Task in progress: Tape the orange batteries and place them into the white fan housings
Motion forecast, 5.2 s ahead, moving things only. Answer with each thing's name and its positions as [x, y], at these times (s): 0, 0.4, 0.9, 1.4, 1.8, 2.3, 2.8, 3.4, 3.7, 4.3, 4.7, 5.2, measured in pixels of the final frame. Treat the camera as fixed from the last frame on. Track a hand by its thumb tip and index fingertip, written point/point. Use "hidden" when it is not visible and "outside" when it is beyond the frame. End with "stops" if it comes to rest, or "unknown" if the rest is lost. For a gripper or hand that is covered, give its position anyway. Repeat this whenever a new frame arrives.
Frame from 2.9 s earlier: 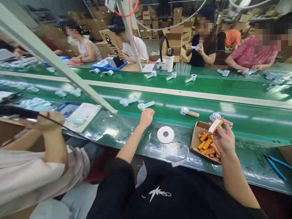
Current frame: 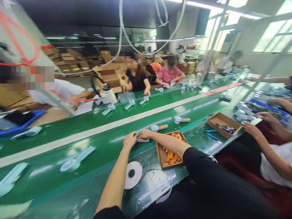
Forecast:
white tape roll: [132, 174] [131, 172] [131, 171] [130, 169] [136, 165] [142, 169] [143, 167] [147, 168] [146, 166] [145, 169] [131, 173] [129, 172]
white fan housing: [141, 139] [143, 133] stops
white fan housing: [77, 160] [77, 160] [77, 160] [77, 160] [77, 160] [77, 160] [77, 160] [77, 160] [77, 160] [77, 160] [77, 160] [115, 141]
orange battery: [143, 139] [146, 130] stops
orange battery: hidden hidden hidden hidden hidden [159, 158] [155, 153] [157, 145] [157, 144] [157, 145] [164, 128] [163, 138]
left hand: [136, 135]/[137, 136] [135, 174]/[137, 160] unknown
right hand: [138, 140]/[140, 137] [153, 168]/[152, 167] [138, 197]/[137, 191] [164, 155]/[164, 153] [166, 159]/[165, 160] [153, 157]/[151, 153] [150, 150]/[149, 147] [155, 139]/[155, 138] [152, 148]/[158, 139] [154, 150]/[159, 142] [164, 128]/[168, 121] [160, 141]/[163, 132]

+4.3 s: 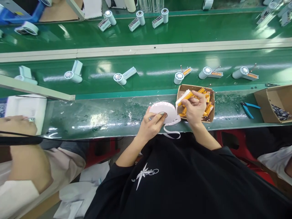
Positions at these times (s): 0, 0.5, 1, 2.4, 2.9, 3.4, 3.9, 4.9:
white tape roll: [163, 114] [148, 110] [147, 109] [147, 109] [147, 109] [144, 109] [140, 99] [157, 105]
white fan housing: [124, 76] [124, 76] [131, 72] [151, 76] [184, 71] stops
orange battery: [185, 98] [206, 79] [198, 93] hidden [188, 74] stops
left hand: [160, 120]/[166, 114] [149, 120]/[153, 113] [136, 79]/[137, 76] [153, 72]/[155, 72] [148, 118]/[148, 109] [145, 120]/[148, 110] [148, 114]/[142, 101] [158, 117]/[159, 110]
right hand: [180, 101]/[188, 94] [208, 79]/[218, 70] [195, 95]/[203, 84] [156, 84]/[156, 80] [171, 88]/[166, 82] [163, 117]/[160, 107] [189, 110]/[181, 108] [199, 94]/[206, 93]

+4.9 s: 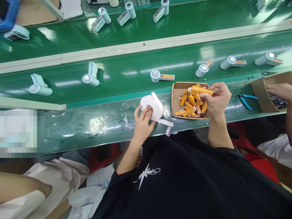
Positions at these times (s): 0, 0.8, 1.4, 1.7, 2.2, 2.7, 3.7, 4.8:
white tape roll: [151, 108] [156, 109] [159, 107] [168, 114] [152, 117] stops
white fan housing: [91, 75] [91, 75] [91, 75] [91, 75] [92, 67] [141, 84] [146, 84] [152, 78]
orange battery: [202, 91] [200, 93] [184, 99] [192, 80] [206, 83] hidden [145, 82] [166, 69]
left hand: [154, 118]/[154, 112] [154, 118]/[158, 112] [156, 116]/[163, 109] [169, 124]/[171, 116] [120, 76]/[115, 71] [142, 89]/[144, 88] [148, 76]/[149, 76] [151, 76]/[150, 71]
right hand: [193, 92]/[201, 90] [188, 101]/[188, 93] [175, 105]/[173, 97] [186, 87]/[188, 82] [204, 89]/[215, 74] [185, 95]/[190, 78] [153, 84]/[152, 77] [169, 74]/[169, 74]

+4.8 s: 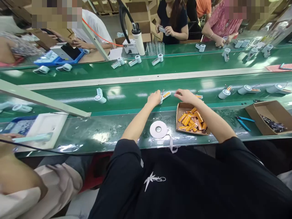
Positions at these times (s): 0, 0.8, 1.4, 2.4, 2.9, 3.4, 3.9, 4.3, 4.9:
white tape roll: [158, 129] [155, 133] [144, 120] [165, 130] [164, 130] [165, 126] [171, 140] [153, 127] [153, 127]
white fan housing: [163, 96] [172, 94] stops
white fan housing: [100, 96] [100, 96] [100, 96] [100, 96] [100, 96] [100, 96] [100, 96] [100, 96] [157, 102]
orange battery: hidden hidden hidden [179, 111] [172, 117] [176, 119] [199, 103] [201, 107] [185, 111]
left hand: [160, 97]/[160, 93] [153, 144]/[156, 136] [151, 128]/[146, 123] [165, 138]/[165, 132] [166, 138]/[165, 133] [162, 133]/[168, 128] [163, 143]/[170, 138] [135, 101]/[135, 104] [155, 105]/[154, 104]
right hand: [175, 96]/[175, 96] [173, 123]/[172, 121] [171, 149]/[171, 149] [186, 125]/[189, 120] [179, 133]/[177, 134] [175, 123]/[175, 115] [203, 107]/[205, 101] [206, 109]/[213, 104] [186, 116]/[188, 106]

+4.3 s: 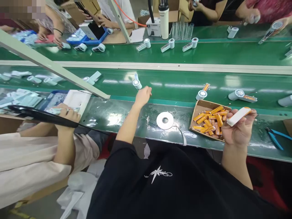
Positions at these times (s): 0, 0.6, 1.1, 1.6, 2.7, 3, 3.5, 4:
white tape roll: [165, 120] [165, 120] [165, 120] [165, 120] [158, 110] [165, 110] [176, 114] [180, 120]
white fan housing: [137, 82] [175, 96] [177, 95] [177, 95] [195, 93] stops
orange battery: [240, 116] [213, 118] [179, 93] hidden [201, 94] stops
left hand: [152, 91]/[152, 95] [171, 99]/[170, 97] [174, 91]/[174, 93] [176, 88]/[177, 91] [163, 119]/[160, 112] [168, 119]/[166, 113] [174, 124]/[177, 119] [177, 128]/[181, 123]
right hand: [237, 117]/[249, 112] [211, 121]/[215, 109] [179, 96]/[176, 91] [173, 99]/[173, 93] [180, 146]/[180, 145] [199, 121]/[196, 116] [215, 115]/[213, 103] [209, 117]/[218, 115]

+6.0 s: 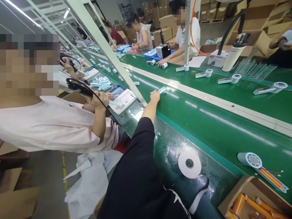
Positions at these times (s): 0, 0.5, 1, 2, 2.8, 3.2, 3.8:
white tape roll: [189, 164] [189, 164] [189, 164] [189, 164] [188, 159] [162, 142] [199, 177]
white fan housing: [161, 91] [213, 147] [219, 154] [248, 181] stops
orange battery: hidden outside [221, 151] [266, 198] stops
left hand: [167, 96]/[164, 93] [206, 130]/[205, 126] [212, 134]/[214, 134] [190, 172]/[196, 160] [183, 173]/[186, 166] [170, 161]/[169, 150] [186, 181]/[200, 183]

